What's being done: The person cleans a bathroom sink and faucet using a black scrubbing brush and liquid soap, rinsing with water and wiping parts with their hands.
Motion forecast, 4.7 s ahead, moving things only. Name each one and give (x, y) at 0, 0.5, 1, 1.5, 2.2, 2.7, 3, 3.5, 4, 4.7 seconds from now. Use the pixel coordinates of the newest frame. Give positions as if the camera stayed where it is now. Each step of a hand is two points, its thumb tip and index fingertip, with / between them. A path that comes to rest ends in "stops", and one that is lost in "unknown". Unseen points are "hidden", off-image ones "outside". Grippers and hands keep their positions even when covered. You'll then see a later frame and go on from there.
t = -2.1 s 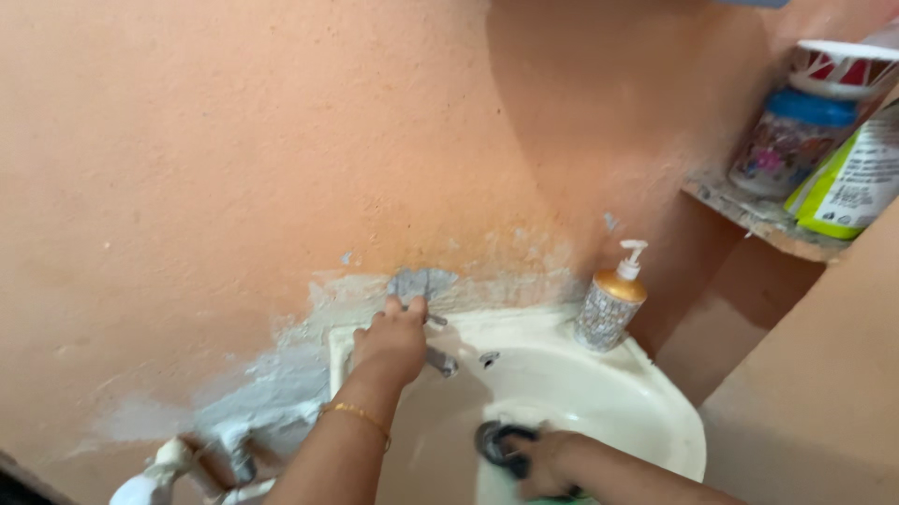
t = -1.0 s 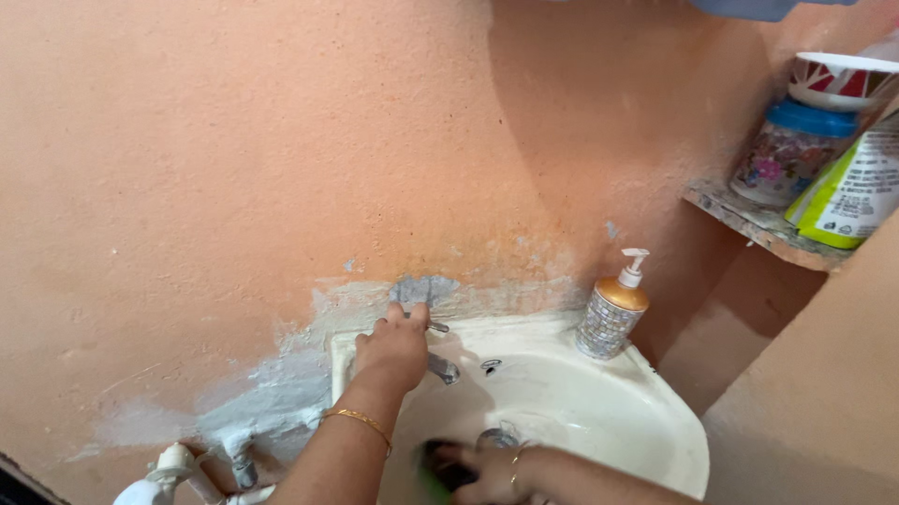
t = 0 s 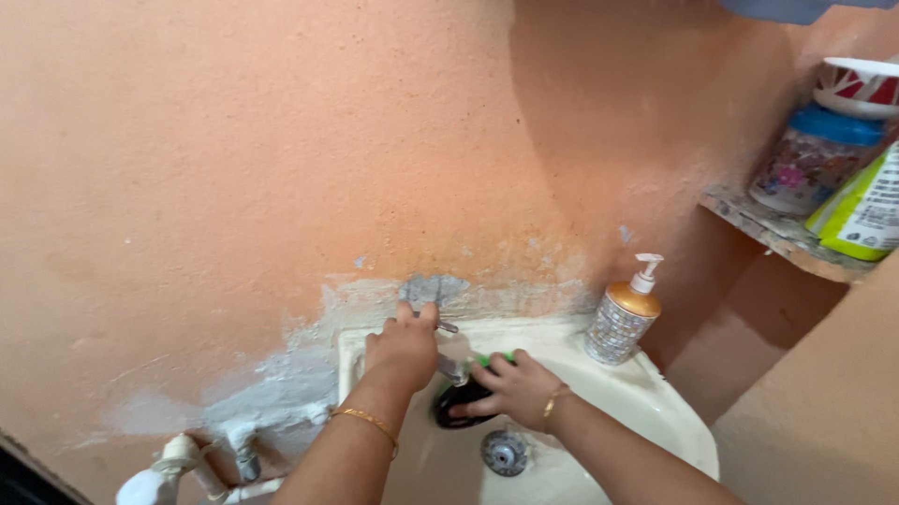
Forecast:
black scrubbing brush with green bristles: (468, 400) (469, 399) (444, 502) outside (537, 480) (530, 504) (573, 454) (454, 480) (482, 487) (507, 463)
right hand: (507, 396)/(460, 408) (497, 406)/(455, 414) outside/(440, 480) outside/(484, 476) (523, 481)/(545, 448) (489, 497)/(534, 476) (576, 501)/(546, 432) outside/(441, 449) (476, 498)/(475, 442) (503, 496)/(484, 432)

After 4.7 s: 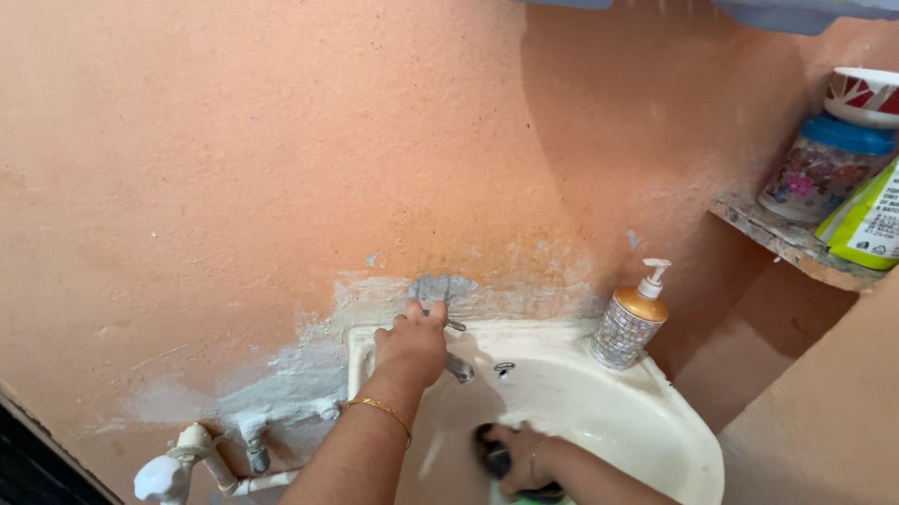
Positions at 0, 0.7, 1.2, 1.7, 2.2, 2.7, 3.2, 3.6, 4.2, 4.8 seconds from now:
black scrubbing brush with green bristles: (513, 464) (596, 472) (570, 479) (552, 444) (567, 458) (560, 470) (561, 466) (589, 444) (665, 477) (698, 443)
left hand: (433, 340)/(437, 320) (429, 338)/(433, 319) (428, 338)/(433, 319) (430, 340)/(437, 318) (427, 344)/(434, 320) (431, 337)/(435, 316) (434, 335)/(439, 318) (431, 336)/(437, 319) (432, 335)/(438, 319) (448, 327)/(447, 310)
right hand: (508, 497)/(490, 433) (575, 494)/(560, 457) outside/(534, 471) (540, 473)/(524, 408) (550, 481)/(538, 423) (539, 502)/(516, 450) (545, 486)/(540, 440) (569, 469)/(564, 413) (639, 504)/(627, 443) (677, 458)/(691, 408)

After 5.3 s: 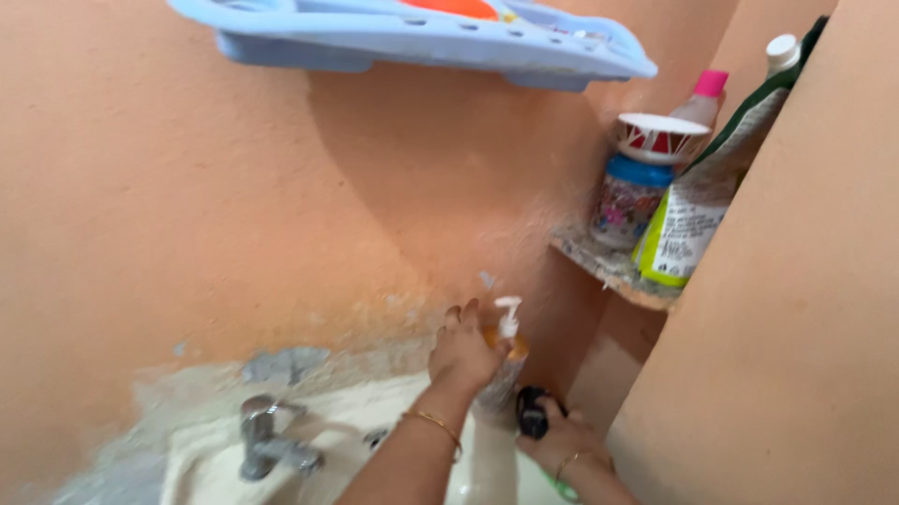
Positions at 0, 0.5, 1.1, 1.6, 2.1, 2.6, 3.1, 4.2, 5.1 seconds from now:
black scrubbing brush with green bristles: (542, 432) (532, 397) (472, 397) (509, 387) (509, 393) (498, 393) (548, 415) (396, 427) (344, 324)
silver and gold soap dispenser: (501, 365) (468, 355) (425, 380) (415, 379) (416, 376) (416, 367) (417, 370) (488, 373) (488, 373)
chrome faucet lever: (268, 408) (268, 408) (268, 408) (268, 408) (268, 408) (268, 408) (268, 408) hidden (288, 408)
left hand: (513, 347)/(474, 297) (482, 332)/(466, 321) (440, 366)/(419, 339) (435, 363)/(419, 345) (435, 359)/(414, 336) (432, 356)/(408, 334) (433, 351)/(408, 329) (335, 345)/(333, 333) (270, 409)/(271, 398)
right hand: (518, 443)/(545, 400) (508, 414)/(530, 370) (462, 425)/(471, 378) (483, 413)/(491, 374) (486, 410)/(501, 371) (480, 418)/(493, 372) (533, 426)/(539, 378) (390, 481)/(396, 408) (349, 375)/(329, 322)

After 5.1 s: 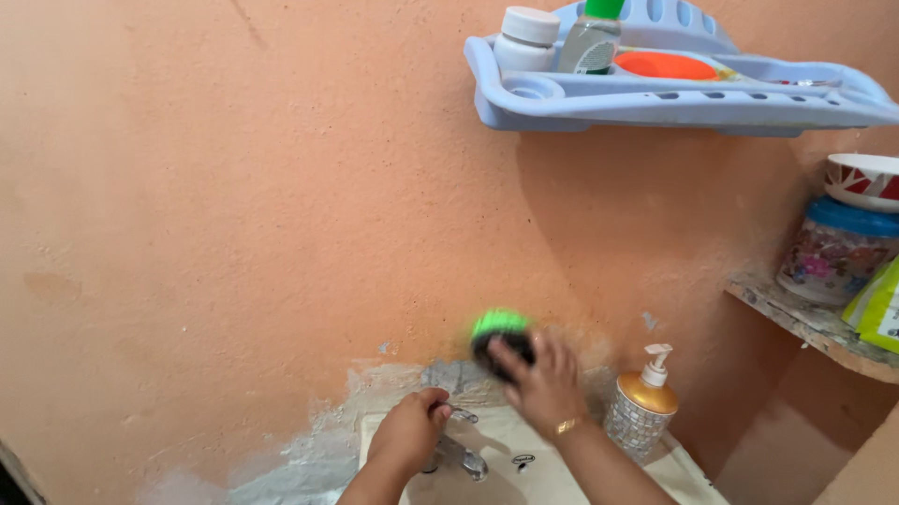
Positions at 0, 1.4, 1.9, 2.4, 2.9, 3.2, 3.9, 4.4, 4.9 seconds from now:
black scrubbing brush with green bristles: (506, 345) outside outside outside (568, 347) (492, 379) (500, 370) (490, 463) (508, 492)
left hand: (444, 408)/(442, 399) (447, 402)/(433, 387) (463, 478)/(470, 473) (509, 445)/(523, 441) (431, 399)/(439, 393) (443, 390)/(438, 397) (444, 388)/(435, 395) (447, 391)/(436, 397) (454, 420)/(461, 401)
right hand: (506, 391)/(496, 341) (517, 495)/(493, 495) (545, 504)/outside (593, 482)/(570, 487) (534, 353)/(590, 342) (508, 408)/(487, 378) (505, 426)/(477, 381) outside/(485, 444) (531, 461)/(504, 466)

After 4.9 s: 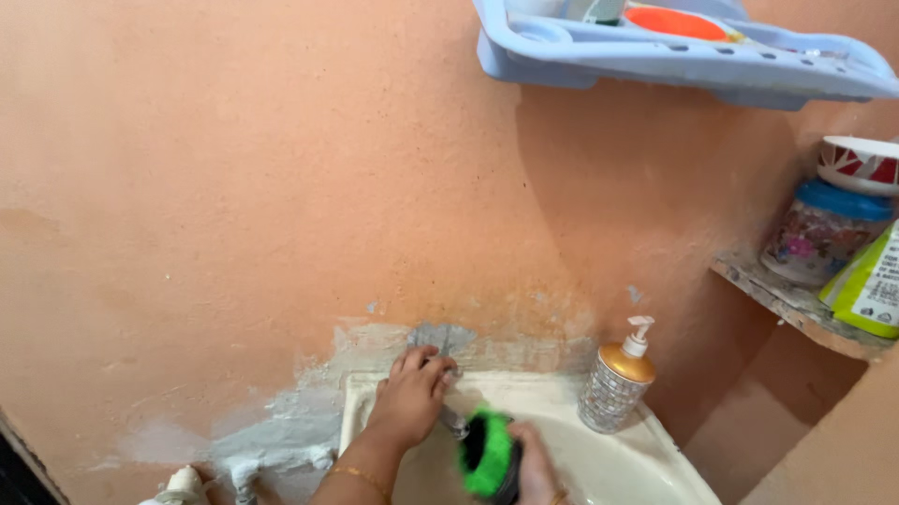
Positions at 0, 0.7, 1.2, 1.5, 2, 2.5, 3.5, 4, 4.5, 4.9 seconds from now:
black scrubbing brush with green bristles: (490, 454) (487, 309) (479, 366) (497, 387) (543, 360) (488, 408) outside (644, 462) (634, 444) (654, 416)
chrome faucet lever: (445, 372) hidden hidden hidden hidden hidden hidden (372, 381) stops
left hand: (442, 384)/(449, 366) (449, 380)/(453, 383) (451, 371)/(445, 364) (448, 368)/(443, 364) (446, 372)/(443, 367) (446, 369)/(442, 365) (453, 362)/(451, 355) (599, 485)/(600, 480) (620, 493)/(614, 492) (624, 472)/(623, 451)
right hand: (514, 426)/(488, 430) (503, 344)/(475, 322) (495, 398)/(459, 372) (496, 434)/(483, 372) (510, 378)/(556, 344) (475, 454)/(484, 386) outside (633, 470)/(638, 443) (625, 420)/(621, 417) (642, 404)/(646, 392)

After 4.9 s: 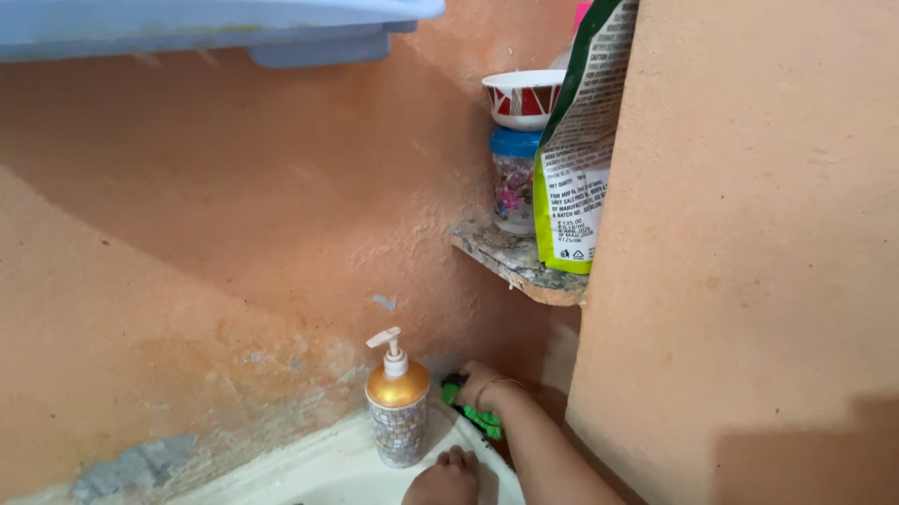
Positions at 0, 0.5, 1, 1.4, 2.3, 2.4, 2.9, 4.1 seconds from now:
black scrubbing brush with green bristles: (471, 405) (502, 412) (497, 416) (489, 404) (480, 392) (494, 413) (495, 413) (475, 412)
left hand: (464, 473)/(462, 447) (468, 463)/(476, 443) (463, 455)/(471, 457) (469, 450)/(475, 448) (464, 467)/(471, 453) (461, 466)/(471, 451) (459, 467)/(466, 457) (446, 463)/(449, 465)
right hand: (454, 399)/(461, 381) (484, 386)/(494, 387) (471, 391)/(477, 381) (480, 391)/(486, 386) (475, 382)/(484, 374) (481, 393)/(489, 381) (481, 401)/(490, 388) (460, 444)/(458, 389)

